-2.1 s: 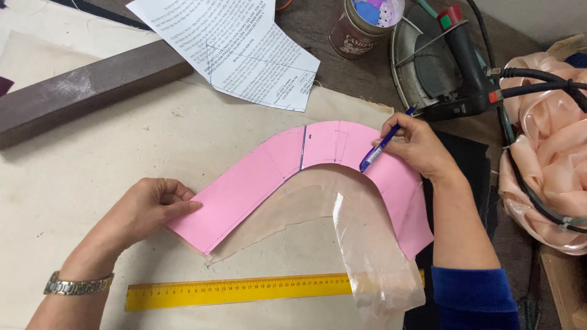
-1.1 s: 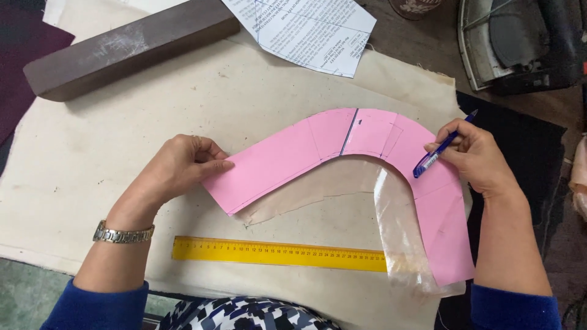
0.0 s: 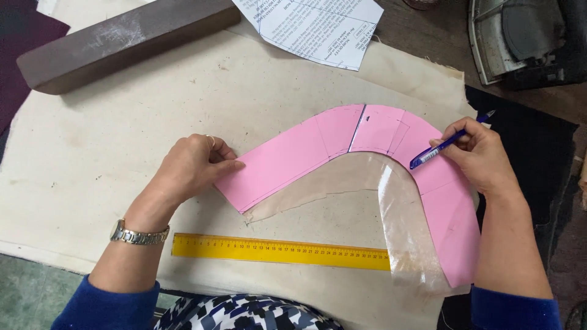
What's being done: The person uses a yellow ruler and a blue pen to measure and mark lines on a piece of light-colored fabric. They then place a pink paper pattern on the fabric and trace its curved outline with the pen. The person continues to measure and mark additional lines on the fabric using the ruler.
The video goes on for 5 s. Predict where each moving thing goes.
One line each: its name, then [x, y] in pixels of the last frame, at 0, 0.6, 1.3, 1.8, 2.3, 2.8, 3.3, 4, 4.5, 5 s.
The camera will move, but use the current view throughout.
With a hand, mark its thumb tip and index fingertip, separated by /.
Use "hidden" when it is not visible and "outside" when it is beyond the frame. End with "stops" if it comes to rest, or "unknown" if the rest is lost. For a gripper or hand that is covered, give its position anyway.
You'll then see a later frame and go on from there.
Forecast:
blue pen: [448, 143] [446, 146] [446, 152] [445, 151] [471, 152] [400, 176] [401, 168] stops
left hand: [239, 166]/[233, 170] [238, 166]/[232, 169] [239, 161]/[233, 163] [239, 161]/[232, 164] [238, 157]/[231, 162] [234, 156]/[228, 157] [308, 154]/[312, 150] [323, 156]/[319, 152] stops
right hand: [431, 145]/[444, 141] [430, 149]/[442, 145] [429, 155]/[441, 153] [427, 156]/[439, 153] [457, 133]/[462, 144] [357, 156]/[358, 146] [351, 162]/[350, 160] [349, 162]/[346, 162] stops

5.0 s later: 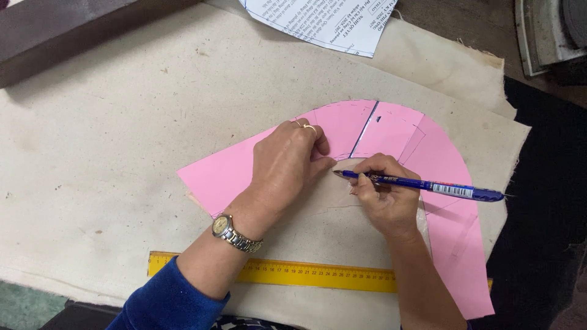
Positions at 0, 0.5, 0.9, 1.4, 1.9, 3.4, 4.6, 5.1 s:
blue pen: [419, 184] [461, 188] [471, 193] [431, 191] [391, 195] [372, 202] [366, 201] [366, 201]
left hand: [326, 163]/[322, 155] [324, 159]/[316, 150] [192, 158]/[183, 149] [197, 178]/[193, 172] [198, 181]/[196, 179] [203, 181]/[203, 178] [189, 204]/[183, 199] [184, 197]/[181, 195]
right hand: [356, 175]/[354, 174] [401, 157]/[398, 152] [460, 151]/[444, 142] [409, 155]/[398, 146] [369, 162]/[356, 155] [348, 170]/[335, 167] stops

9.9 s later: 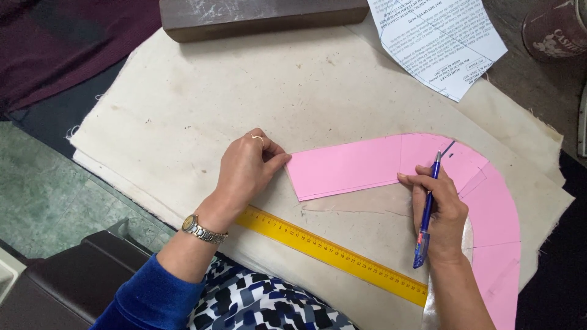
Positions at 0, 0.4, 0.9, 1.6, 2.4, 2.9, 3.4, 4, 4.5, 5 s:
left hand: [284, 158]/[279, 158] [284, 160]/[280, 158] [287, 163]/[281, 160] [285, 160]/[281, 163] [290, 167]/[297, 170] [296, 182]/[296, 173] [298, 194]/[298, 168] [299, 194]/[299, 170] [301, 195]/[301, 177] [292, 194]/[299, 179]

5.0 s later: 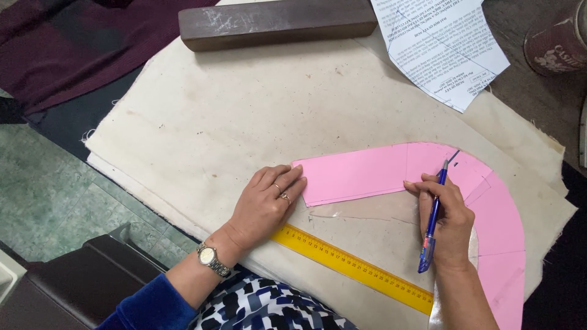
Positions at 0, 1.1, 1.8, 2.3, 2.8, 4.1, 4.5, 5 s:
left hand: [296, 196]/[304, 181] [295, 194]/[300, 180] [295, 193]/[298, 178] [300, 201]/[312, 182] [300, 201]/[310, 181] [307, 190]/[310, 177] [318, 194]/[308, 176] [320, 198]/[309, 175]

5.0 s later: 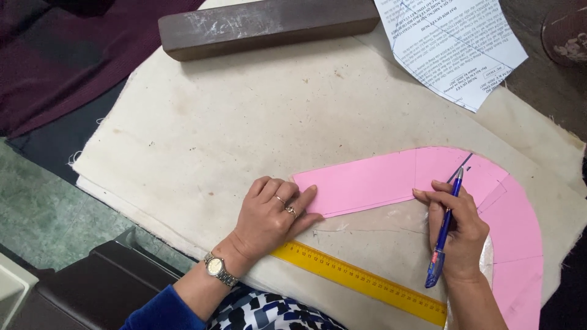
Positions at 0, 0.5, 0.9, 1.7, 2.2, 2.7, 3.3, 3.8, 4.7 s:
blue pen: [445, 227] [444, 227] [445, 227] [446, 227] [444, 227] [446, 231] [448, 229] [442, 230] [361, 305]
left hand: [324, 213]/[312, 189] [307, 177]/[299, 163] [304, 175]/[300, 169] [310, 174]/[309, 168] [308, 207]/[315, 191] [309, 211]/[329, 200] [313, 211]/[339, 205] [310, 199]/[315, 208] [306, 185]/[312, 211]
right hand: [432, 199]/[427, 196] [433, 198]/[428, 197] [433, 198]/[428, 196] [435, 198]/[428, 196] [434, 198]/[429, 196] [433, 199]/[430, 197] [438, 199]/[431, 199] [432, 202]/[429, 194] [373, 260]/[350, 239]

